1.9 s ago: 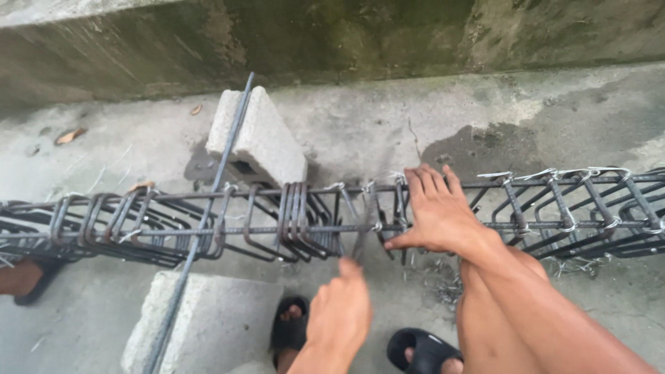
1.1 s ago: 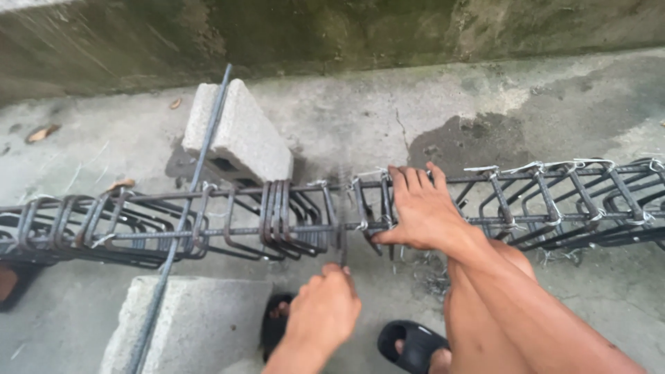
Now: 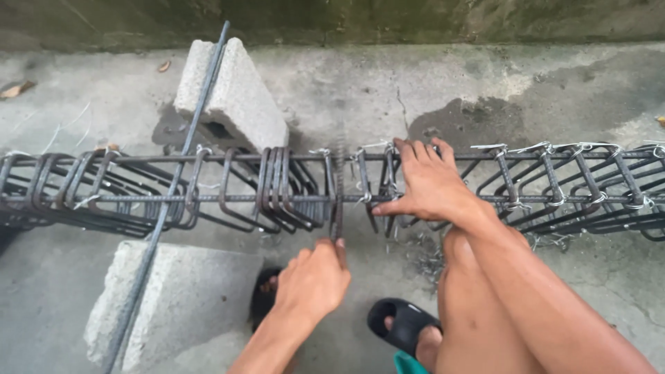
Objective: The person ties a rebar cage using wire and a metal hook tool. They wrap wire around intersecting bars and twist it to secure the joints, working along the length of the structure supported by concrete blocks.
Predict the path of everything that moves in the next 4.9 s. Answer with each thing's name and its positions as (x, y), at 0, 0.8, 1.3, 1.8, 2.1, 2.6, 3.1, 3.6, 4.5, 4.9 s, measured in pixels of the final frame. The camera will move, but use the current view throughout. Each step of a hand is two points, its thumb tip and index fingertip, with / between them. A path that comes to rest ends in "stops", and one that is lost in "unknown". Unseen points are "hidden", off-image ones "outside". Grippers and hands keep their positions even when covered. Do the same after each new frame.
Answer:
metal rebar hook tool: (340, 187) (346, 178) (340, 185) (294, 169) (266, 193) (266, 198) (285, 192) (285, 190) (330, 171) (284, 189)
left hand: (345, 252)/(330, 264) (333, 246)/(315, 249) (331, 255)/(316, 269) (275, 234)/(260, 232) (257, 244)/(242, 250) (262, 255)/(259, 257) (278, 252)/(274, 254) (287, 252)/(283, 253) (314, 220)/(303, 221) (276, 228)/(269, 234)
right hand: (379, 213)/(405, 139) (376, 213)/(402, 137) (378, 207)/(401, 136) (477, 195)/(467, 167) (504, 271)/(492, 262) (471, 279)/(471, 283) (405, 254)/(402, 246) (402, 258)/(401, 253) (433, 269)/(431, 268) (419, 261)/(419, 255)

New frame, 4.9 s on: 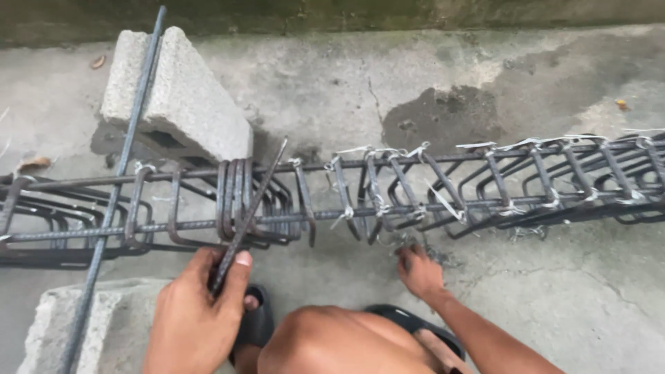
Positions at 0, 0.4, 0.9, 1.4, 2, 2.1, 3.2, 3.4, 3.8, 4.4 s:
metal rebar hook tool: (250, 215) (248, 204) (289, 137) (288, 126) (303, 180) (313, 180) (265, 219) (272, 233) (276, 253) (268, 249)
short piece of tie wire: hidden hidden (464, 265) (325, 203) (307, 239) (310, 239) (343, 148) (342, 150) (354, 177) (341, 180)
left hand: (244, 265)/(236, 271) (242, 264)/(233, 259) (285, 233)/(282, 280) (305, 257)/(316, 243) (292, 267)/(305, 269) (294, 263)/(303, 268) (214, 297)/(252, 281) (210, 307)/(250, 300) (201, 328)/(246, 330) (222, 323)/(228, 330)
right hand: (403, 263)/(402, 257) (390, 246)/(391, 242) (477, 261)/(465, 267) (361, 173)/(344, 190) (316, 216)/(313, 243) (320, 217)/(322, 246) (344, 147)/(353, 153) (344, 152)/(351, 151) (368, 180)/(348, 162) (343, 158)/(352, 167)

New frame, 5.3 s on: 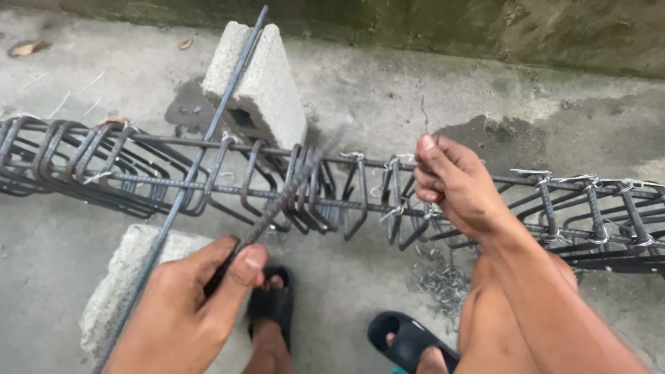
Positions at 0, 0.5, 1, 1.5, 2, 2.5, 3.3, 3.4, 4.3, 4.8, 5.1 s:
metal rebar hook tool: (284, 199) (353, 170) (365, 176) (344, 188) (329, 189) (356, 183) (271, 127) (282, 130) (361, 184) (349, 170) (341, 177)
short piece of tie wire: hidden hidden hidden (354, 227) (386, 208) (356, 209) hidden hidden (346, 232) (353, 209) (352, 233)
left hand: (260, 267)/(268, 285) (356, 227)/(364, 232) (357, 231)/(351, 262) (338, 234)/(346, 250) (324, 241)/(330, 255) (357, 245)/(350, 239) (297, 198)/(302, 197) (300, 206)/(305, 203) (356, 261)/(362, 252) (348, 242)/(359, 230) (338, 240)/(340, 246)
right hand: (425, 145)/(424, 164) (364, 200)/(357, 220) (366, 202)/(360, 253) (363, 204)/(373, 239) (362, 214)/(389, 219) (374, 198)/(357, 210) (298, 324)/outside unknown

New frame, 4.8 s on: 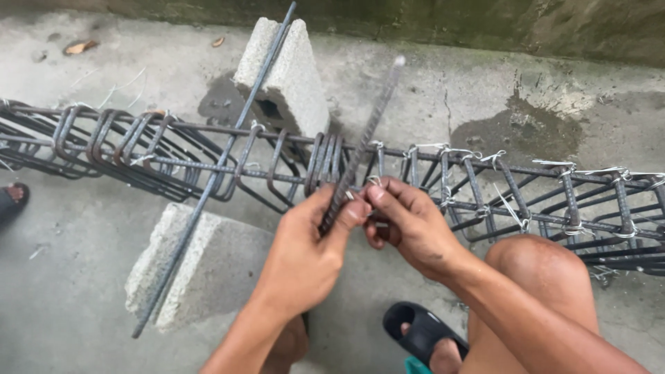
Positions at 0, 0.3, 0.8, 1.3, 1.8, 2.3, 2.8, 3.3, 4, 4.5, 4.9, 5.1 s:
metal rebar hook tool: (362, 146) (354, 153) (357, 155) (360, 161) (389, 150) (348, 142) (388, 196) (407, 199) (385, 182) (367, 150) (382, 137) (391, 142)
short piece of tie wire: (366, 186) (365, 209) (378, 222) (378, 214) (379, 205) (371, 224) (393, 268) (394, 266) (374, 226) (385, 211) (395, 220) (407, 220)
left hand: (360, 215)/(371, 205) (350, 214)/(352, 221) (347, 211)/(344, 216) (361, 218)/(360, 225) (375, 226)/(385, 216) (363, 216)/(362, 209) (395, 292)/(368, 233) (398, 281)/(374, 248) (368, 245)/(370, 239) (357, 211)/(355, 202) (368, 206)/(368, 209) (384, 204)/(390, 203)
right hand: (376, 193)/(363, 201) (369, 197)/(358, 215) (361, 220)/(358, 225) (361, 248)/(361, 245) (369, 249)/(394, 276) (377, 200)/(354, 216) (361, 248)/(364, 283) (365, 263)/(356, 282) (363, 241)/(362, 260) (372, 219)/(370, 221) (371, 236)/(383, 230) (385, 231)/(388, 223)

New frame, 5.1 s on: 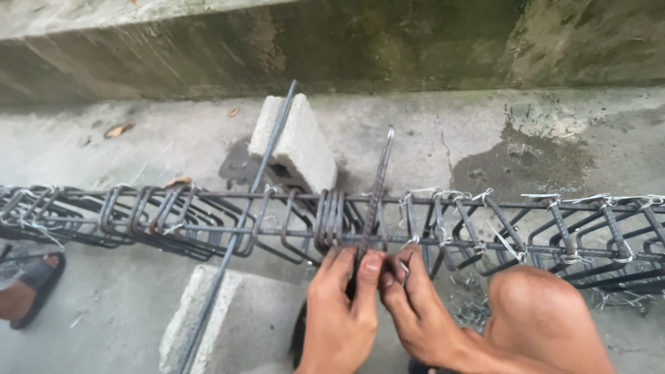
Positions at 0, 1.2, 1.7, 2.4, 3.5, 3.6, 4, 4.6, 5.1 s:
metal rebar hook tool: (374, 208) (337, 198) (367, 228) (367, 229) (375, 224) (375, 228) (360, 228) (376, 314) (403, 269)
short piece of tie wire: (403, 270) (365, 267) (362, 274) (365, 284) (376, 253) (374, 252) (370, 252) (430, 194) (423, 202)
left hand: (374, 263)/(381, 261) (350, 255)/(352, 269) (374, 298)/(369, 259) (373, 302)/(368, 275) (366, 275)/(368, 265) (363, 275)/(361, 265) (351, 274)/(346, 255) (350, 325)/(345, 319) (377, 297)/(372, 295)
right hand: (384, 282)/(387, 275) (371, 276)/(375, 268) (362, 277)/(352, 289) (360, 282)/(356, 301) (368, 271)/(364, 286) (366, 272)/(363, 287) (383, 241)/(374, 241) (444, 186)/(435, 186) (436, 193)/(428, 192)

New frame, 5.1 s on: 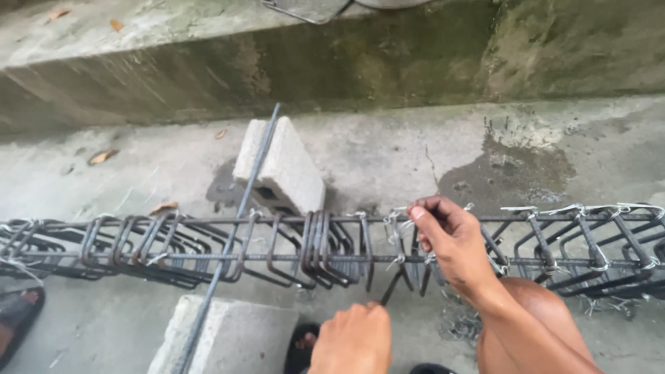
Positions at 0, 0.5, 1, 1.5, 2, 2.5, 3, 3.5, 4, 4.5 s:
metal rebar hook tool: (391, 289) (379, 278) (365, 278) (366, 287) (332, 311) (309, 311) (353, 265) (333, 273) (319, 255) (324, 258)
short piece of tie wire: (406, 222) (406, 227) (402, 227) (396, 220) (406, 244) (402, 252) (413, 243) (426, 233) (380, 260) (372, 264)
left hand: (366, 320)/(361, 317) (369, 318)/(362, 309) (364, 331)/(357, 317) (360, 350)/(355, 333) (317, 356)/(311, 364) (295, 351)/(289, 367) (323, 317)/(322, 297) (301, 314)/(300, 290) (290, 305)/(292, 283) (294, 308)/(298, 289)
right hand: (417, 213)/(410, 213) (415, 216)/(408, 215) (411, 221)/(403, 220) (401, 226)/(394, 224) (386, 262)/(414, 252) (391, 260)/(404, 245) (387, 262)/(409, 253) (432, 210)/(427, 213) (385, 249)/(382, 239) (378, 249)/(375, 237)

